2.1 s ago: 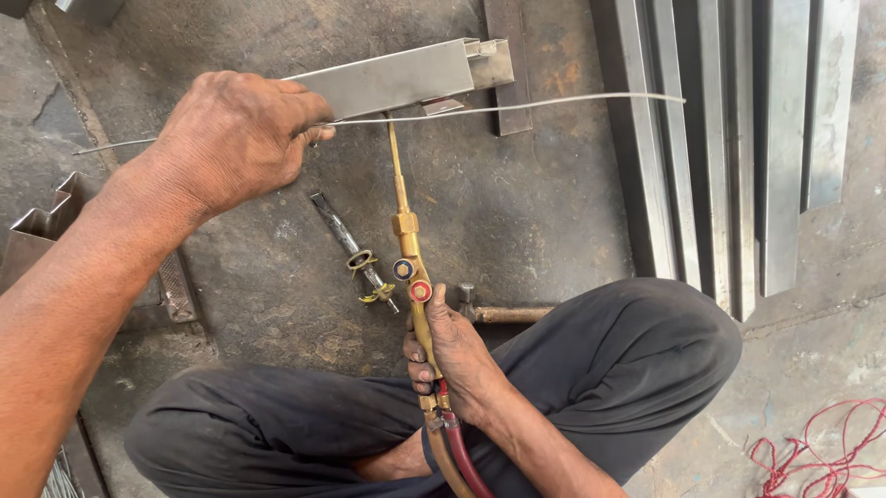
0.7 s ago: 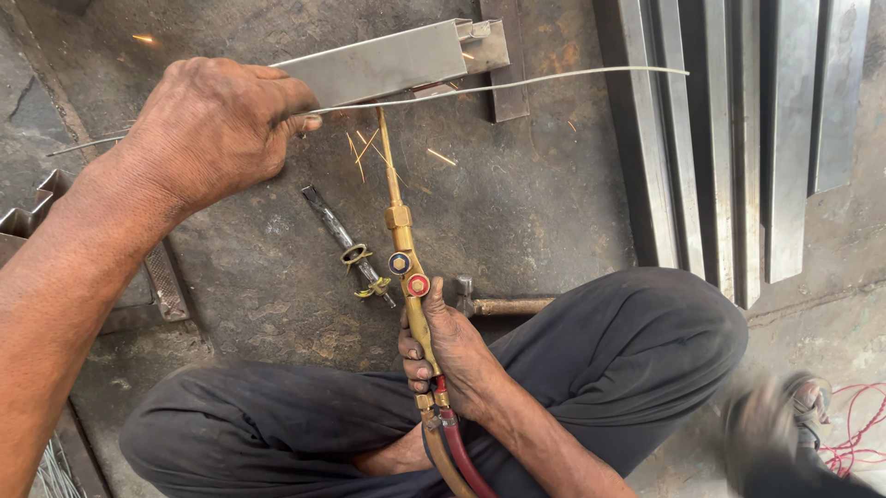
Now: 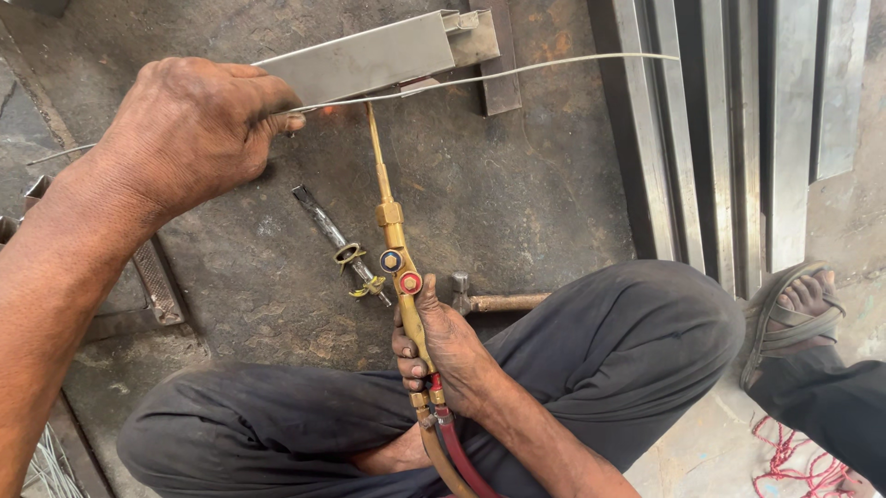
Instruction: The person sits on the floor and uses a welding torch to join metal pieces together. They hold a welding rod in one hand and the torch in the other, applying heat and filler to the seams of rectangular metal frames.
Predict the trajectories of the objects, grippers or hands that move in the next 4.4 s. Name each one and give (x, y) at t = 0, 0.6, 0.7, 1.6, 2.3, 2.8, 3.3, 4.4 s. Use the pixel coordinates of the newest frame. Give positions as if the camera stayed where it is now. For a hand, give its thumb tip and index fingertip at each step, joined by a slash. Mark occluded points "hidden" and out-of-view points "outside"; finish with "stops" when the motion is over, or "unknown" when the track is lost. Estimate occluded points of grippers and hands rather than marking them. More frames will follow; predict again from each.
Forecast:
brass gas welding torch: (395, 241) (428, 286) (452, 311) (498, 314) (443, 246) (434, 234) (425, 236) (424, 233)
thin welding filler rod: (357, 101) (326, 100) (319, 106) (244, 448) (301, 331) (286, 303) (211, 284) (231, 266)
left hand: (286, 118)/(291, 99) (291, 123)/(285, 104) (292, 125)/(285, 104) (285, 376)/(278, 360) (327, 250)/(323, 241) (325, 215)/(314, 197) (307, 160)/(299, 144) (314, 158)/(301, 139)
right hand: (434, 279)/(399, 323) (468, 332)/(432, 371) (490, 359)/(453, 390) (538, 356)/(506, 380) (485, 276)/(462, 315) (474, 266)/(448, 302) (466, 270)/(437, 302) (463, 267)/(441, 305)

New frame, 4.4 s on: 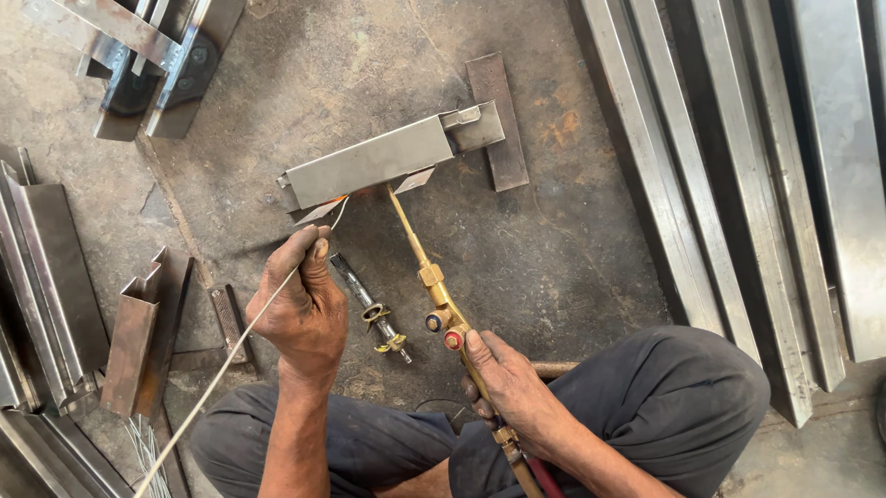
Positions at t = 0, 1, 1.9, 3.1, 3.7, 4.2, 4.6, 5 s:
thin welding filler rod: (246, 335) (280, 336) (273, 331) (296, 330) (296, 330) (293, 326) (307, 329) (308, 330)
left hand: (323, 240)/(310, 228) (342, 238)/(332, 230) (335, 239)/(324, 228) (345, 236)/(339, 228) (347, 237)/(340, 227) (347, 237)/(339, 224) (353, 237)/(346, 226) (352, 240)/(346, 229)

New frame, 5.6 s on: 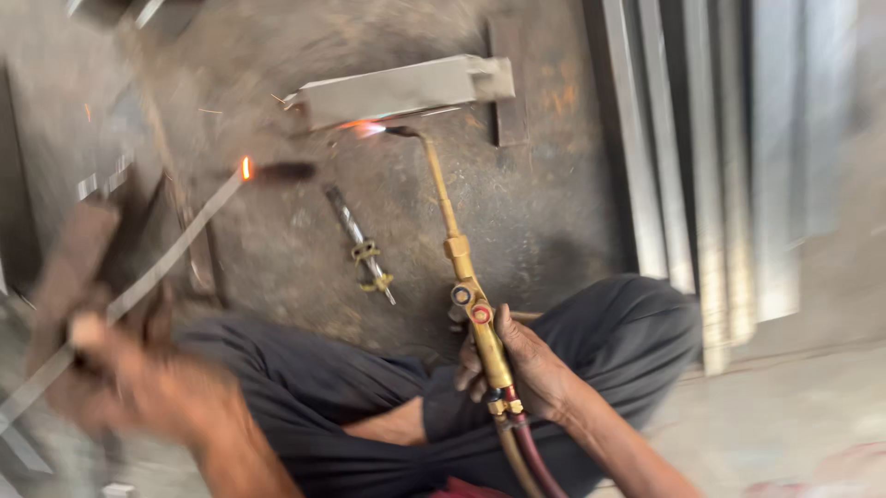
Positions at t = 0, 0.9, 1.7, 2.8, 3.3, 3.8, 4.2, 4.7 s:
brass gas welding torch: (462, 270) (559, 254) (547, 257) (557, 252) (573, 253) (568, 257) stops
thin welding filler rod: (129, 297) (155, 204) (192, 241) (204, 238) (214, 235) stops
left hand: (110, 319)/(85, 293) (194, 136)/(194, 133) (223, 132)/(211, 125) (225, 130)/(203, 118) (233, 129)/(214, 119) (235, 129)/(216, 118) (239, 131)/(226, 120) (241, 130)/(223, 119)
right hand: (503, 300)/(465, 333) (538, 321)/(594, 304) (534, 319)/(574, 304) (540, 321)/(585, 306) (558, 322)/(604, 305) (552, 321)/(599, 305) (546, 321)/(592, 305) (545, 325)/(590, 308)

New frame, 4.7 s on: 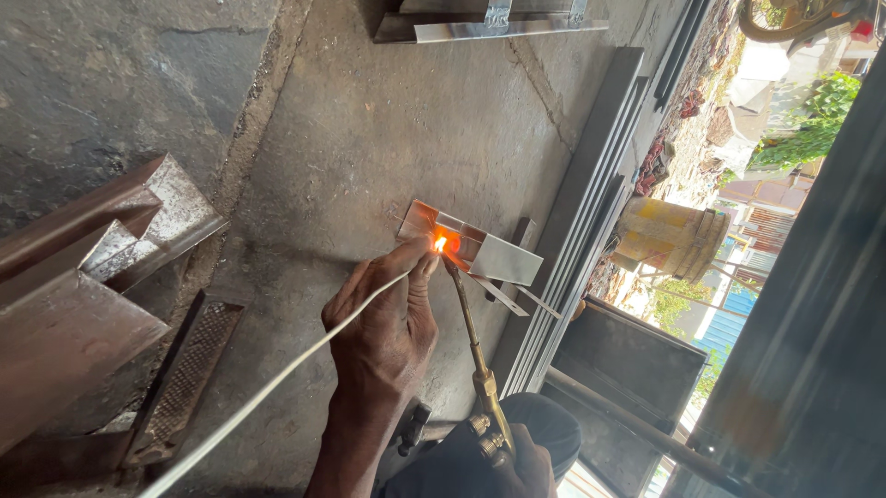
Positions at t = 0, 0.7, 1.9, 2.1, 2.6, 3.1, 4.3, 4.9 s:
brass gas welding torch: (489, 396) (483, 397) (477, 400) (437, 399) (471, 410) (567, 328) (441, 346) (368, 392)
thin welding filler rod: (299, 360) (333, 358) (290, 356) (239, 342) hidden hidden (470, 280) (521, 291)
steel channel workpiece with two tabs: (471, 246) (471, 246) (471, 246) (471, 246) (471, 246) (528, 199) (443, 247) (451, 258)
left hand: (436, 263)/(425, 241) (440, 265)/(429, 247) (425, 257)/(420, 245) (337, 295)/(333, 278) unknown
right hand: (489, 452)/(494, 431) (485, 456)/(490, 435) (480, 461)/(490, 431) (453, 459)/(457, 435) (484, 449)/(458, 444) (571, 363)/(530, 362) (467, 389)/(421, 392) (396, 443)/(345, 445)

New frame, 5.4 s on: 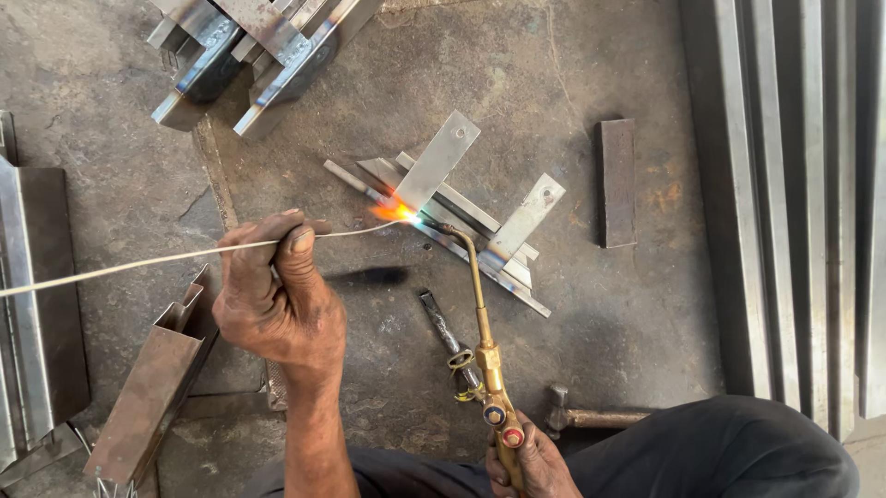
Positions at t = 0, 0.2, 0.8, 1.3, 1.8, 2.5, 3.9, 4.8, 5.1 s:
brass gas welding torch: (491, 373) (489, 370) (489, 370) (488, 368) (491, 366) (500, 365) (580, 356) (640, 315) (638, 316)
thin welding filler rod: (208, 252) (211, 257) (207, 253) (209, 255) (199, 252) (188, 265) (171, 298) (333, 491) (330, 482)
steel channel workpiece with two tabs: (443, 224) (443, 224) (443, 224) (443, 224) (443, 224) (443, 224) (478, 208) (479, 215) (479, 215)
left hand: (309, 232)/(302, 220) (308, 232)/(301, 218) (313, 232)/(305, 219) (313, 229)/(306, 215) (321, 226)/(313, 215) (332, 224)/(324, 213) (172, 304)/(165, 285) (409, 368)/(400, 358) (410, 356)/(398, 346)
right hand: (524, 410)/(482, 421) (520, 407)/(481, 423) (518, 403)/(480, 420) (518, 401)/(481, 419) (520, 403)/(481, 417) (535, 411)/(489, 401) (634, 415)/(587, 433) (714, 345)/(693, 392) (712, 342)/(695, 392)

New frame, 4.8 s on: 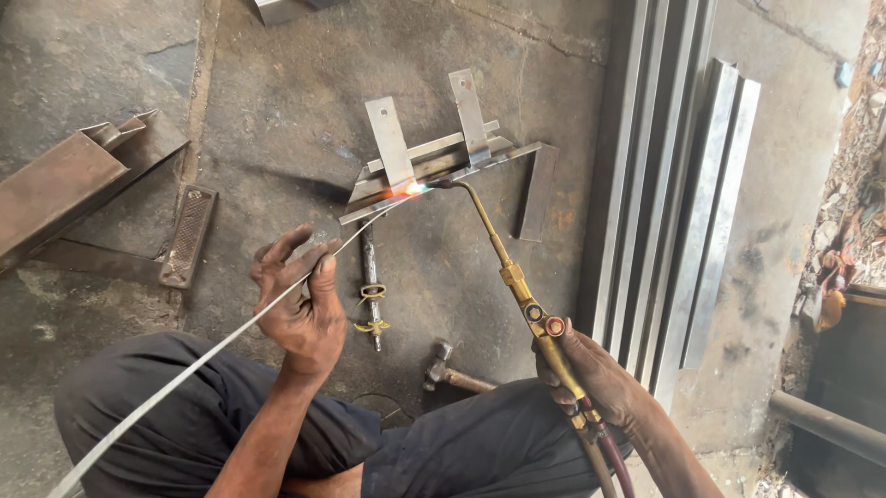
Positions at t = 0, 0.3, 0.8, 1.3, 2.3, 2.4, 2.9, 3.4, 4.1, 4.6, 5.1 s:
thin welding filler rod: (221, 344) (221, 335) (224, 332) (227, 334) (223, 334) (230, 334) (248, 339) (244, 339) (244, 340) (243, 334) (244, 333)
left hand: (334, 259)/(330, 246) (338, 249)/(333, 234) (339, 252)/(332, 237) (339, 255)/(331, 240) (339, 247)/(331, 236) (342, 248)/(334, 237) stops

